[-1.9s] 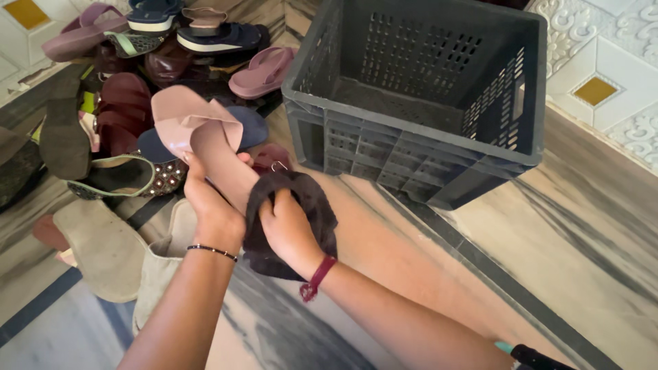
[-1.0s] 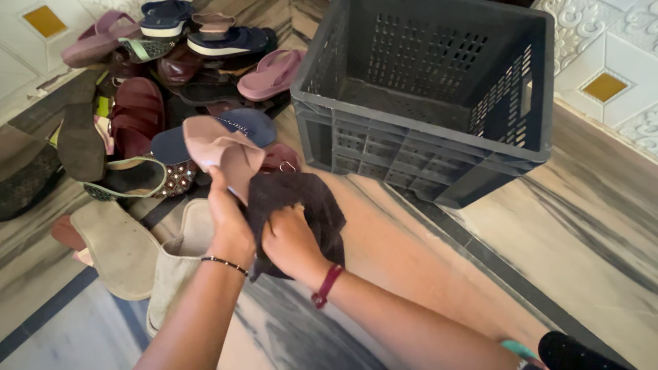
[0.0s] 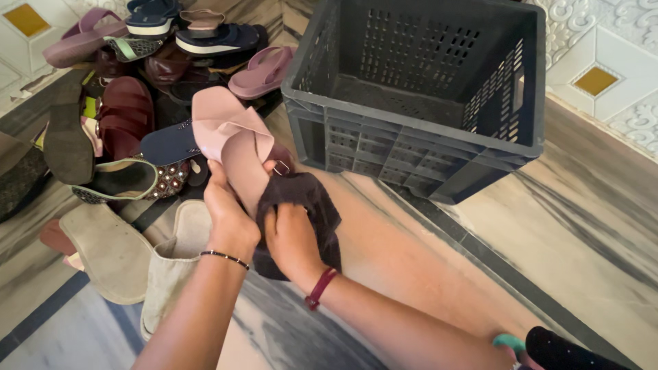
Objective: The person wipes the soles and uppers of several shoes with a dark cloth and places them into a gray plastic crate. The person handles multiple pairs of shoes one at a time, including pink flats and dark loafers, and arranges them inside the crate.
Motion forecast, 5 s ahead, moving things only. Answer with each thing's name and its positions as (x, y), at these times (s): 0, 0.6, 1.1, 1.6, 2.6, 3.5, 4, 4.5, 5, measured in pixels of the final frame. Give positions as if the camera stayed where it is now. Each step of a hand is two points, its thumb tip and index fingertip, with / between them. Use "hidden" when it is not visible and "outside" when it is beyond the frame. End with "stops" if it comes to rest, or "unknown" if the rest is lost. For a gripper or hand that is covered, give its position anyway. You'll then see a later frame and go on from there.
pink cross-strap sandal: (240, 156) (244, 153) (248, 144) (249, 145) (267, 176) (254, 210) (273, 244) (231, 174) (252, 201)
dark cloth: (308, 216) (310, 214) (306, 211) (307, 213) (300, 235) (308, 223) (298, 199) (285, 209) (311, 201)
left hand: (213, 163)/(253, 152) (219, 160)/(257, 151) (225, 158)/(265, 154) (226, 154)/(262, 151) (232, 162)/(252, 149) (202, 146)/(242, 152) (217, 156)/(258, 155) (205, 158)/(256, 160) (204, 141)/(242, 140)
right hand: (270, 207)/(278, 206) (271, 198)/(272, 203) (265, 196)/(273, 192) (260, 210)/(274, 191) (287, 166)/(277, 173) (300, 158)/(297, 158) (244, 210)/(244, 196) (231, 233)/(229, 221) (274, 195)/(273, 190)

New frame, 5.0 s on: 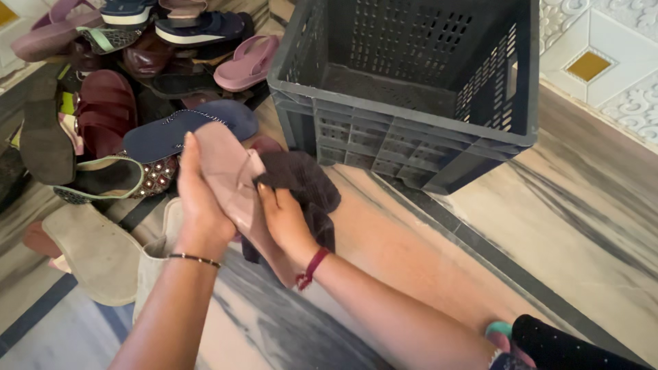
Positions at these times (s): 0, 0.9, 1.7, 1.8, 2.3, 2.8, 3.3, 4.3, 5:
pink cross-strap sandal: (242, 197) (214, 176) (252, 183) (252, 185) (247, 189) (252, 145) (236, 212) (213, 184) (171, 55)
dark cloth: (303, 195) (290, 198) (299, 192) (298, 186) (295, 206) (286, 190) (290, 184) (299, 226) (299, 226)
left hand: (188, 136)/(229, 134) (168, 148)/(200, 146) (233, 166)/(235, 171) (233, 166)/(236, 172) (228, 169)/(230, 169) (217, 154)/(230, 170) (209, 154)/(230, 157) (172, 152)/(191, 158) (115, 52)/(173, 41)
right hand: (265, 190)/(263, 184) (254, 216)/(261, 195) (273, 214)/(277, 208) (275, 202)/(282, 200) (277, 185)/(295, 193) (253, 223)/(259, 219) (245, 193)/(254, 194) (241, 141)/(239, 146) (207, 120)/(206, 48)

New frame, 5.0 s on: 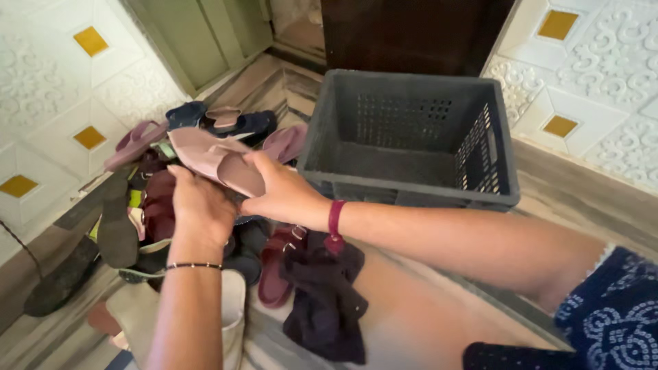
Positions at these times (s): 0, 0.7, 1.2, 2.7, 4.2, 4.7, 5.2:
pink cross-strap sandal: (216, 161) (349, 56) (365, 126) (347, 178) (343, 193) stops
gray plastic crate: (409, 144) (409, 144) (409, 144) (412, 158) (409, 162) (402, 164) (404, 159)
left hand: (176, 164)/(216, 149) (319, 63)/(319, 60) (355, 142)/(340, 139) (329, 152)/(328, 137) (327, 152)/(326, 148) (325, 152)/(326, 148) (321, 140)/(330, 114)
right hand: (244, 208)/(242, 155) (353, 87)/(359, 67) (385, 139)/(385, 104) (354, 170)/(353, 160) (352, 221)/(352, 222) (345, 226)/(344, 223) (356, 222)/(347, 220)

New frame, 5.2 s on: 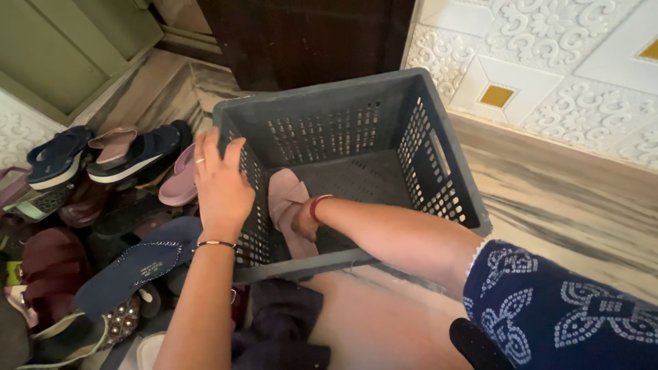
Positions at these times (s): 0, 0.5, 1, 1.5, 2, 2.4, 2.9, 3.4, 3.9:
pink cross-strap sandal: (291, 210) (302, 224) (302, 224) (302, 224) (302, 224) (302, 224) (302, 224) (302, 224) hidden
gray plastic crate: (344, 177) (370, 170) stops
navy studded flip-flop: (142, 265) (142, 265) (142, 265) (142, 265) (157, 257) (160, 260) (167, 278) (135, 337) (104, 343)
left hand: (240, 177)/(242, 144) (246, 169)/(231, 138) (242, 175)/(233, 151) (216, 248)/(211, 235) (164, 289)/(153, 273) (178, 282)/(138, 248) (164, 309)/(140, 276) (118, 337)/(125, 317) (146, 293)/(125, 267)
right hand: (312, 238)/(303, 237) (263, 174)/(260, 173) (245, 170)/(236, 162) (225, 245)/(226, 239) (186, 284)/(164, 268) (206, 313)/(193, 286) (195, 325)/(192, 291) (171, 305)/(177, 291) (159, 288)/(141, 264)

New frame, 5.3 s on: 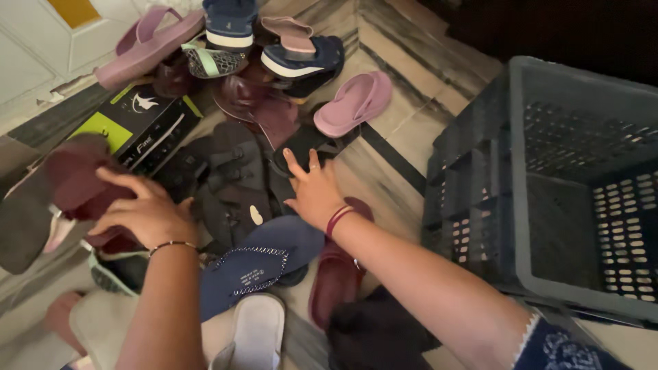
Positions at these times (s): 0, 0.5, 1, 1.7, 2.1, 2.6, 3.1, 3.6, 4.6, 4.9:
pink cross-strap sandal: (291, 35) (291, 35) (291, 35) (291, 35) (291, 35) (291, 35) (291, 35) (291, 35) (286, 48) (288, 49)
maroon multi-strap sandal: (90, 190) (96, 218) stops
dark brown loafer: (243, 90) (243, 90) (243, 90) (243, 90) (243, 90) (253, 76) (260, 129) (270, 193) stops
maroon flat slide: (273, 117) (273, 117) (273, 117) (287, 125) (283, 123) (282, 128) (306, 153) (318, 203) (302, 205) (302, 205)
left hand: (188, 202)/(125, 177) (265, 170)/(239, 136) (266, 164)/(234, 129) (281, 173)/(254, 150) (263, 127)/(243, 121) (254, 118)/(254, 94) (278, 177)/(258, 162) (278, 132)/(277, 117) (274, 108)/(243, 82) (276, 116)/(250, 87)
right hand: (288, 205)/(296, 179) (284, 177)/(271, 157) (281, 163)/(275, 149) (299, 180)/(299, 159) (292, 160)/(288, 128) (292, 163)/(281, 123) (302, 190)/(294, 151) (303, 180)/(305, 173) (292, 98)/(289, 68) (294, 96)/(288, 70)

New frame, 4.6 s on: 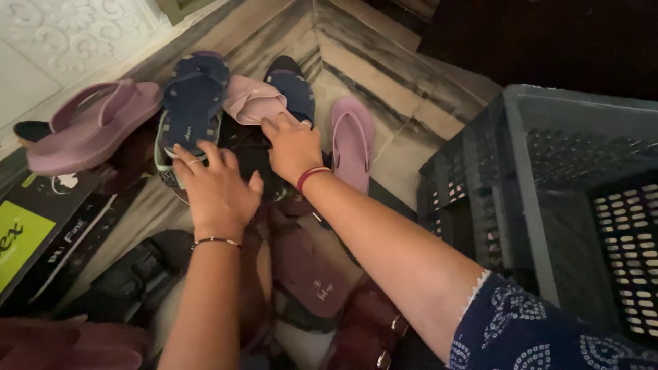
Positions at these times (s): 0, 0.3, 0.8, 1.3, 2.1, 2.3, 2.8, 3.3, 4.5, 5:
pink cross-strap sandal: (257, 104) (261, 104) (284, 144) (383, 355) outside outside outside outside outside outside
left hand: (256, 172)/(214, 150) (259, 178)/(223, 153) (275, 189)/(256, 179) (307, 231)/(303, 205) (358, 283)/(358, 281) (347, 283)/(346, 280) (314, 285)/(318, 282) (298, 239)/(324, 212) (175, 297)/(263, 232) (250, 278)/(310, 224)
right hand: (273, 153)/(264, 121) (275, 150)/(264, 122) (282, 162)/(292, 141) (327, 309)/(332, 244) outside/(343, 365) outside (353, 271)/(353, 261) (339, 362)/(331, 309) outside (352, 300)/(333, 268)

